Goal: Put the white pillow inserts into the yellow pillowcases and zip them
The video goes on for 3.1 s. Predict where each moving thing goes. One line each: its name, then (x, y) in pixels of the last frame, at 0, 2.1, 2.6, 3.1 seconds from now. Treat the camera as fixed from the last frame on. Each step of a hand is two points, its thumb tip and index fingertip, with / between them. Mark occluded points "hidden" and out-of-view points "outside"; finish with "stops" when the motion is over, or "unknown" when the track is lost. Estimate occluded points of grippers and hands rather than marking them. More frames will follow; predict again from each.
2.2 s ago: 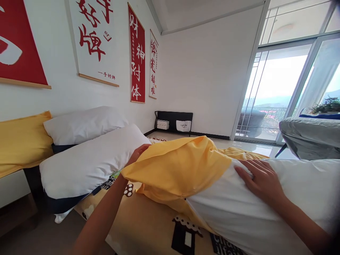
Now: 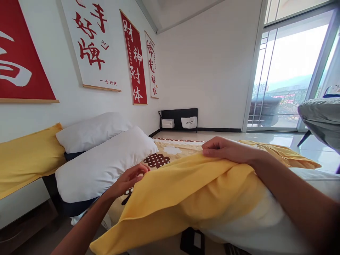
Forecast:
yellow rabbit-print pillowcase: (186, 195) (221, 193) (194, 189) (188, 186)
white pillow insert: (260, 216) (260, 216) (294, 216) (265, 208)
right hand: (203, 157)/(219, 155) (242, 148)/(263, 153) (223, 140)/(219, 149) (225, 140)/(218, 148)

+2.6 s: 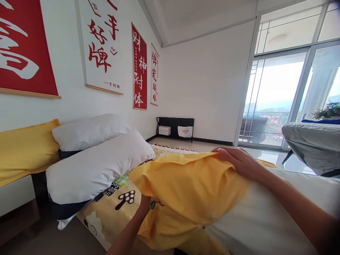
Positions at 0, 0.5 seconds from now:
white pillow insert: (268, 216) (248, 210)
left hand: (155, 186)/(156, 185) (152, 195)/(155, 199)

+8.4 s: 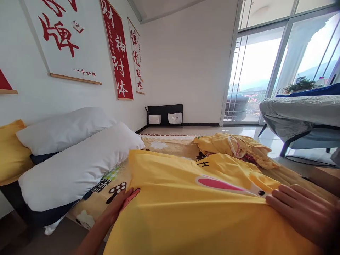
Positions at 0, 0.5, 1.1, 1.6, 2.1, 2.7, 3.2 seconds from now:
yellow rabbit-print pillowcase: (199, 209) (190, 206) (203, 195) (205, 199) (205, 199) (206, 214) (204, 215)
left hand: (135, 188)/(142, 189) (140, 177)/(146, 181) (139, 185)/(139, 193) (136, 199)/(133, 203) (133, 206)/(134, 202) (134, 199)/(127, 212) (143, 212)/(145, 203)

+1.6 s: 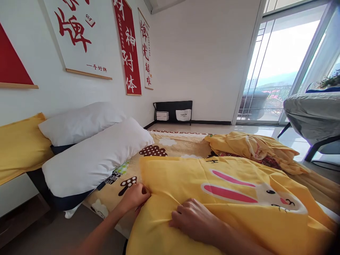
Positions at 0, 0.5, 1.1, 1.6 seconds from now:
yellow rabbit-print pillowcase: (223, 202) (223, 201) (225, 217) (225, 219)
left hand: (148, 194)/(145, 198) (144, 200)/(146, 196) (146, 194)/(139, 206) (157, 208)/(158, 199)
right hand: (170, 222)/(179, 220) (167, 213)/(176, 215) (206, 205)/(210, 209) (222, 200)/(226, 206)

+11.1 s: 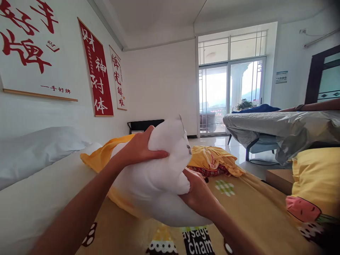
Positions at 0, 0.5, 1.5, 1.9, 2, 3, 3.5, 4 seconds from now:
yellow rabbit-print pillowcase: (105, 157) (110, 153) (99, 160) (99, 150) stops
white pillow insert: (157, 177) (150, 181) (156, 185) (120, 213) (112, 214) (38, 247) outside outside
left hand: (170, 154)/(160, 139) (150, 191)/(154, 169) (126, 170)/(129, 159) (109, 201)/(133, 170) (104, 200)/(130, 164) unknown

